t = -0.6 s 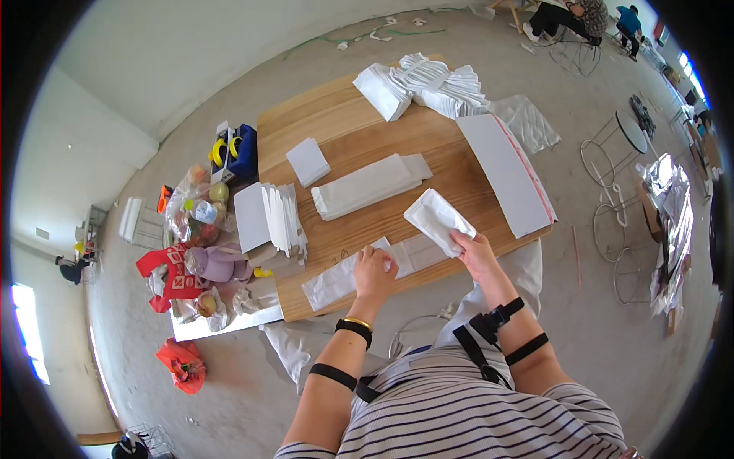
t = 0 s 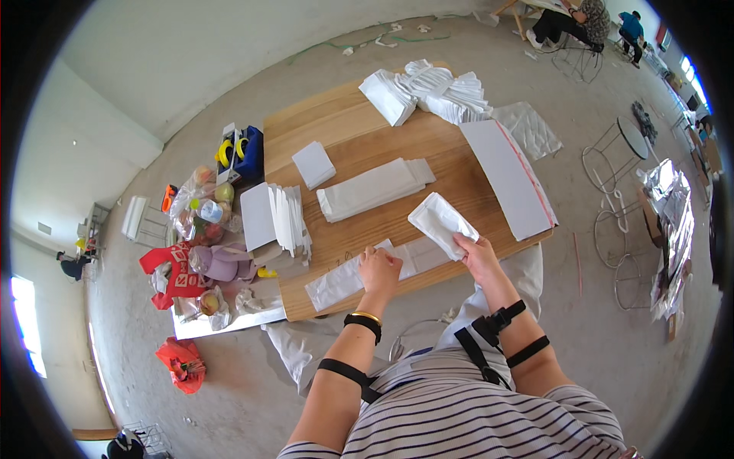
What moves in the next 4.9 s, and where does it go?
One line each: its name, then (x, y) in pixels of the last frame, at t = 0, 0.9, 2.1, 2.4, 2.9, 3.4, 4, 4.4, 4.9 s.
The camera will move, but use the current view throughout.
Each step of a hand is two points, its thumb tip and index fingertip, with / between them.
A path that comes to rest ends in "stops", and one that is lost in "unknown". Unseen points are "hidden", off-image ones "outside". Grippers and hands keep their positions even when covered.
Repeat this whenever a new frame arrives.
folded white cloth packet: (443, 225) (444, 226) (421, 222) (420, 226) (392, 252) (410, 241) (403, 254) stops
flat white paper sleeve: (257, 216) (257, 216) (257, 216) (263, 207) (285, 208) (298, 210) (291, 224) (293, 227) (295, 231)
left hand: (397, 261)/(390, 261) (399, 263)/(394, 262) (273, 229)/(232, 223) (278, 225)/(239, 211) (275, 215)/(284, 202) (282, 238)/(294, 197) (279, 249)/(291, 201) unknown
right hand: (457, 234)/(453, 231) (457, 235)/(453, 232) (438, 233)/(434, 230) (438, 237)/(434, 234) (420, 261)/(411, 252) (438, 256)/(430, 245) (424, 267)/(417, 258) stops

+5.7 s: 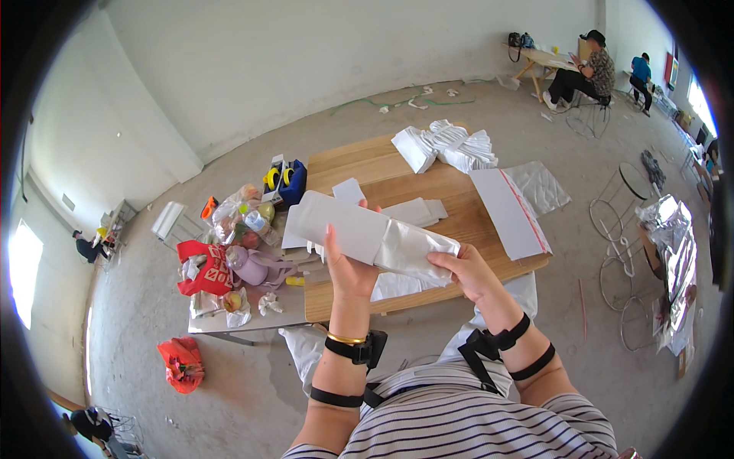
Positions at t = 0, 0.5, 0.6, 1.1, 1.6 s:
folded white cloth packet: (415, 251) (415, 250) (417, 250) (422, 256) (424, 266)
flat white paper sleeve: (339, 227) (347, 222) (348, 219) (356, 205) (369, 205)
left hand: (332, 227)/(349, 208) (388, 248)/(365, 229) (387, 247)/(365, 228) (392, 247)/(368, 221) (397, 250)/(377, 227)
right hand: (430, 254)/(424, 251) (430, 256)/(424, 252) (430, 258)/(425, 255) (420, 245)/(414, 231) (414, 233)/(412, 233)

